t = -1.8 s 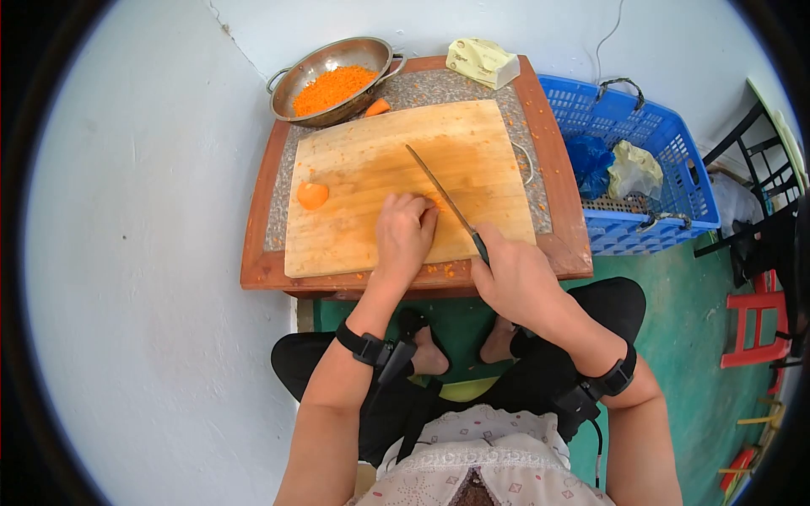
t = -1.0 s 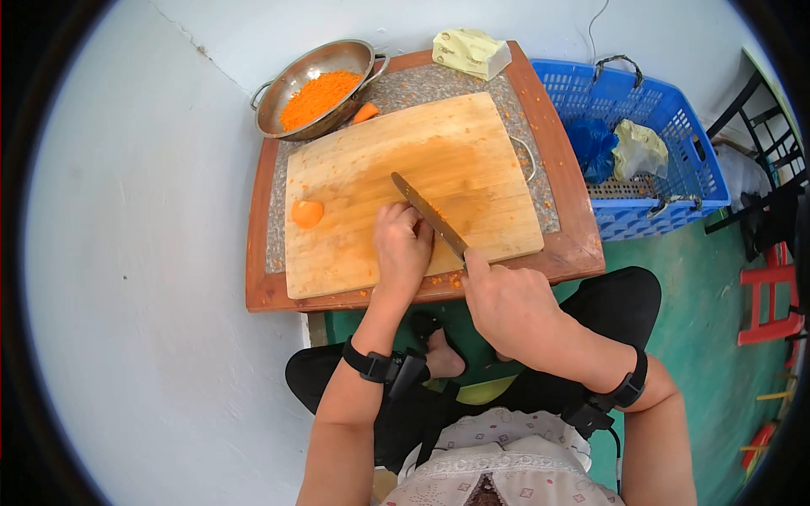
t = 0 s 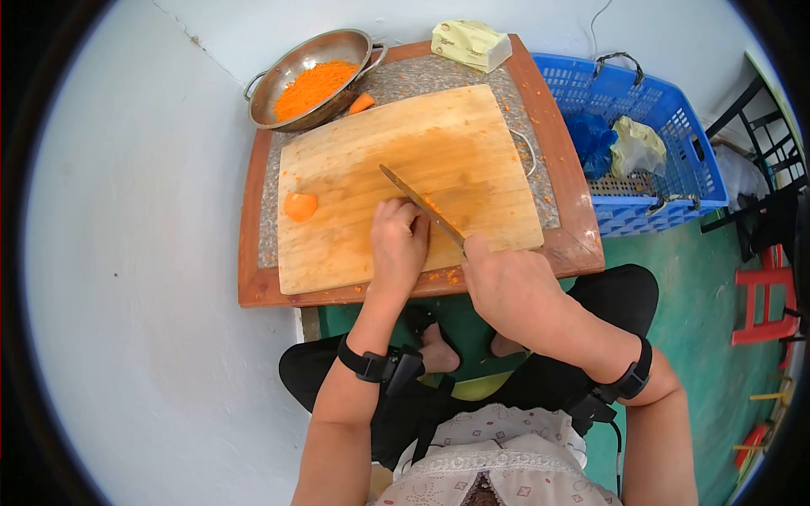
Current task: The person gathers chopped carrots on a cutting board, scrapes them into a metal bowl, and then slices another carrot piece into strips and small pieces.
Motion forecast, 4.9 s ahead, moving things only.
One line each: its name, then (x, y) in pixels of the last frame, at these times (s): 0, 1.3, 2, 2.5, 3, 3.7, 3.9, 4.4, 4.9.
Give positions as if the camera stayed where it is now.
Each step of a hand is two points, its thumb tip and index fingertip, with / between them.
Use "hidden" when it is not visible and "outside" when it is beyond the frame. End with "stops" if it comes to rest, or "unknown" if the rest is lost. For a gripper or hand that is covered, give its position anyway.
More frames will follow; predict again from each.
black kitchen knife: (440, 220) (442, 200) (437, 217) (426, 209) (428, 215) (429, 218) (420, 203) (420, 221) (423, 208)
left hand: (422, 214)/(422, 213) (416, 211)/(416, 208) (417, 221)/(417, 214) (415, 221)/(414, 218) (416, 220)/(415, 219) (417, 222)/(416, 221) (417, 225)/(417, 219) (412, 227)/(412, 223) (409, 227)/(413, 223)
right hand: (481, 271)/(485, 267) (461, 225)/(475, 227) (465, 251)/(477, 250) (455, 242)/(472, 237) (449, 243)/(465, 239) (450, 248)/(468, 241) (437, 223)/(452, 219) (451, 254)/(467, 248) (437, 225)/(452, 224)

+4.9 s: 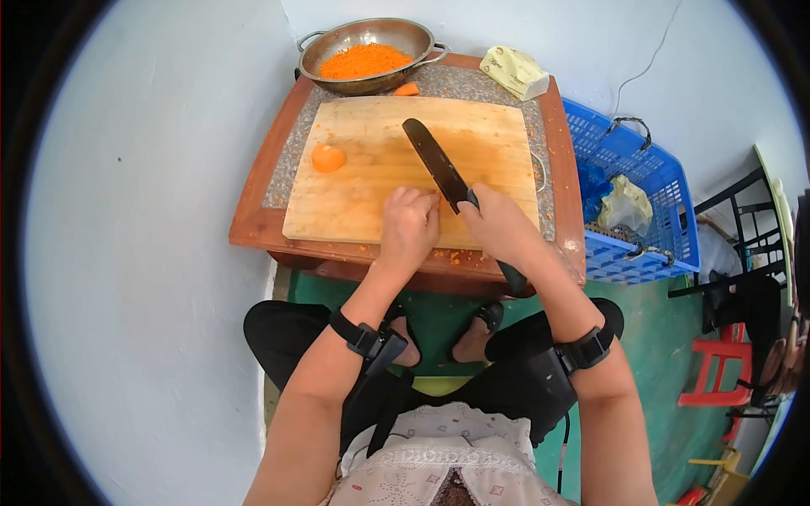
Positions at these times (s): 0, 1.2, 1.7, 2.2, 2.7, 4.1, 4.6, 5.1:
black kitchen knife: (453, 187) (445, 189) (449, 202) (445, 187) (448, 194) (432, 199) (436, 183) (434, 203)
left hand: (432, 203)/(436, 200) (432, 203)/(432, 199) (430, 201)/(427, 198) (428, 207)/(433, 204) (419, 204)/(414, 192) (423, 210)/(422, 208) stops
right hand: (463, 204)/(473, 208) (457, 206)/(468, 210) (465, 228)/(477, 230) (461, 204)/(470, 202) (464, 222)/(475, 215) (458, 237)/(471, 230) (449, 206)/(462, 205) (461, 242)/(473, 240)

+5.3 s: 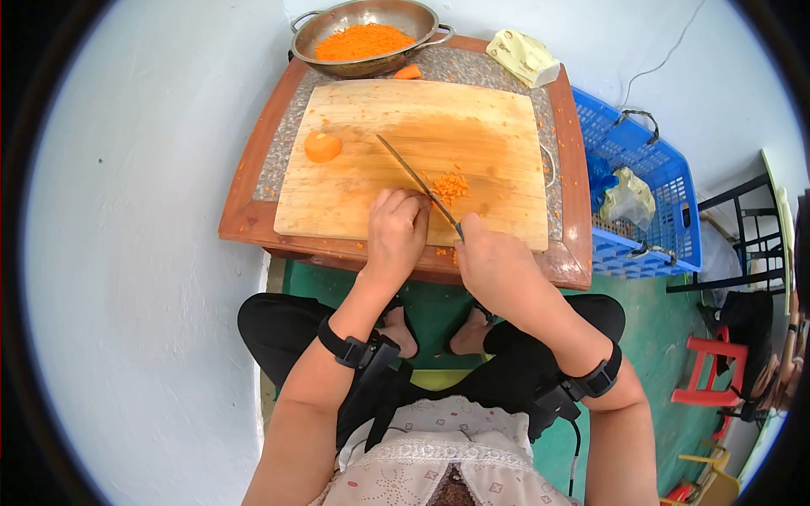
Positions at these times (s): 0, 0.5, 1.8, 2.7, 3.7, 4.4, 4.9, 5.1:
black kitchen knife: (435, 201) (440, 182) (439, 208) (442, 185) (452, 195) (444, 206) (431, 214) (427, 215)
left hand: (421, 206)/(423, 203) (413, 198)/(415, 189) (417, 209)/(418, 199) (421, 207)/(419, 204) (404, 189)/(402, 187) (409, 207)/(404, 199) stops
right hand: (461, 245)/(473, 241) (459, 213)/(474, 210) (464, 254)/(480, 246) (464, 226)/(477, 222) (470, 226)/(481, 225) (465, 250)/(481, 247) (464, 261)/(470, 256) (459, 262)/(463, 258)

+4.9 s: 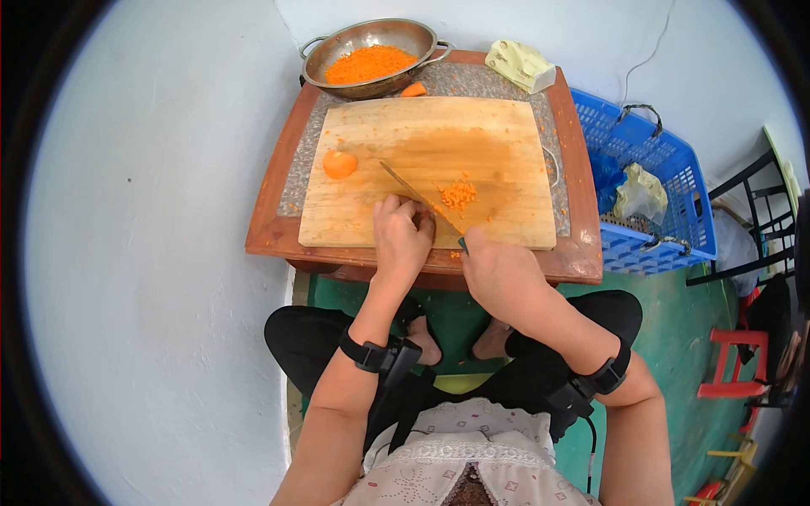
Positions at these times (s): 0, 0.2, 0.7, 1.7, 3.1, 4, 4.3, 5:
black kitchen knife: (442, 218) (438, 219) (433, 207) (432, 214) (431, 201) (498, 174) (521, 178) (540, 188)
bunch of cut carrot pieces: (453, 197) (456, 194) (453, 197) (452, 200) (447, 197) (462, 196) (468, 194) (471, 195)
left hand: (422, 218)/(421, 211) (421, 217)/(421, 212) (424, 217)/(419, 215) (420, 216)/(420, 213) (418, 220)/(417, 216) (442, 198)/(442, 190) (424, 149)/(428, 147) (456, 158)/(454, 152)
right hand: (474, 259)/(480, 254) (470, 260)/(474, 256) (464, 243)/(474, 238) (458, 246)/(466, 242) (445, 225)/(459, 226) (506, 189)/(509, 198) (533, 193)/(531, 202) (547, 225)/(552, 214)

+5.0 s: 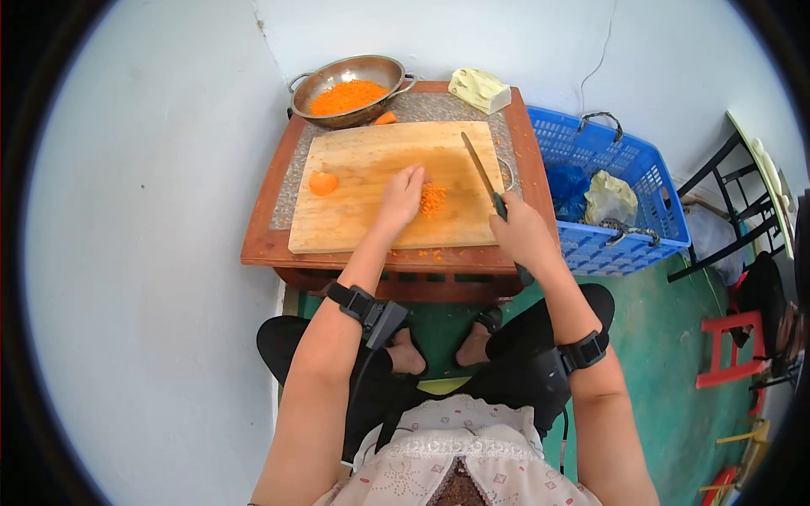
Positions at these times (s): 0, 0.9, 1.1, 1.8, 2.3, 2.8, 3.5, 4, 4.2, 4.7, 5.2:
black kitchen knife: (489, 186) (435, 196) (430, 198) (416, 194) (404, 203) (411, 201) (399, 204) (429, 186) (424, 192) (413, 194) (412, 188)
bunch of cut carrot pieces: (432, 199) (412, 202) stops
left hand: (418, 170)/(419, 167) (382, 198)/(378, 192) (382, 199)/(378, 192) (373, 200)/(371, 193) (355, 209)/(330, 194) (361, 207)/(334, 192) (362, 207)/(338, 192) (379, 208)/(368, 196) (402, 222)/(399, 219) (405, 212)/(397, 196) (398, 214)/(386, 191)
right hand: (498, 217)/(503, 208) (450, 225)/(453, 194) (446, 227)/(443, 192) (434, 226)/(432, 190) (423, 233)/(418, 199) (427, 227)/(423, 194) (420, 232)/(414, 200) (445, 214)/(442, 180) (442, 221)/(437, 189) (432, 225)/(428, 194) (430, 217)/(426, 185)

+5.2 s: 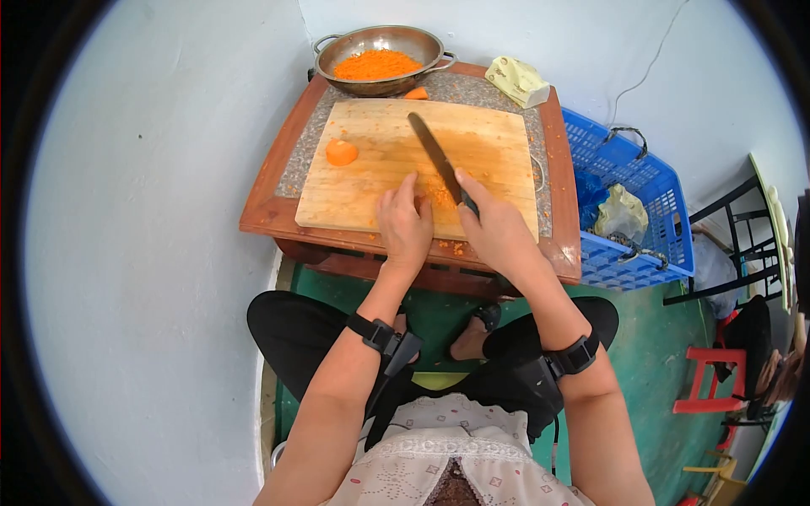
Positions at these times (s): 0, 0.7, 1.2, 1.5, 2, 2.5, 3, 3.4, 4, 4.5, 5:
black kitchen knife: (448, 175) (453, 175) (458, 179) (460, 177) (456, 179) (478, 177) (467, 180) (470, 175) (493, 180) (496, 179) (505, 185)
bunch of cut carrot pieces: (442, 192) (442, 192) (442, 192) (442, 192) (442, 192) (442, 192) (442, 192) (442, 192) (442, 192) (442, 192) (460, 189)
left hand: (423, 199)/(415, 173) (425, 197)/(422, 177) (428, 197)/(424, 177) (427, 198)/(423, 178) (425, 199)/(422, 180) (427, 199)/(424, 182) (426, 200)/(424, 183) (426, 201)/(423, 184) (453, 218)/(437, 198) (448, 214)/(435, 197) (441, 187)/(435, 161)
right hand: (464, 210)/(463, 173) (469, 210)/(468, 174) (472, 208)/(469, 172) (474, 206)/(472, 171) (470, 209)/(468, 174) (491, 205)/(489, 170) (481, 207)/(479, 175) (484, 206)/(485, 172) (504, 204)/(506, 173) (508, 211)/(508, 179) (511, 210)/(513, 187)

